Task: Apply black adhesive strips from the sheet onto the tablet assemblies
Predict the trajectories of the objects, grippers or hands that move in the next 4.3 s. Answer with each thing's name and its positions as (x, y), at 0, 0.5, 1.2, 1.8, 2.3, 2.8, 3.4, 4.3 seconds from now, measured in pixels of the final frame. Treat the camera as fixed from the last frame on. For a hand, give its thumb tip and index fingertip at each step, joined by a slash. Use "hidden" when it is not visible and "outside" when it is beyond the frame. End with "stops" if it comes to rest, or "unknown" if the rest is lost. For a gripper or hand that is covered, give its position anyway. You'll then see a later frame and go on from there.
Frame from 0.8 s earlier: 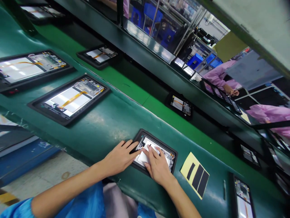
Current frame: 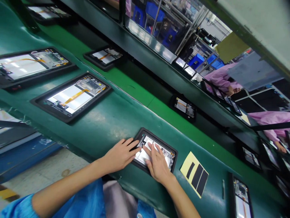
open black tablet assembly with orange ribbon cable: (155, 154) (155, 154) (155, 154) (155, 154) (155, 154) (163, 123) (170, 111) (170, 111)
open black tablet assembly with orange ribbon cable: (73, 97) (73, 97) (73, 97) (73, 97) (73, 97) (73, 97) (79, 101) (158, 150)
left hand: (135, 155)/(141, 149) (135, 155)/(142, 149) (130, 153)/(138, 148) (135, 159)/(141, 151) (139, 157)/(144, 147) (108, 125)/(107, 120) (92, 115)/(90, 114) (138, 138)/(140, 136)
right hand: (147, 160)/(151, 145) (149, 159)/(153, 143) (145, 153)/(143, 155) (145, 146)/(143, 148) (150, 155)/(150, 151) (158, 136)/(159, 134) (164, 145)/(164, 141) (145, 152)/(148, 142)

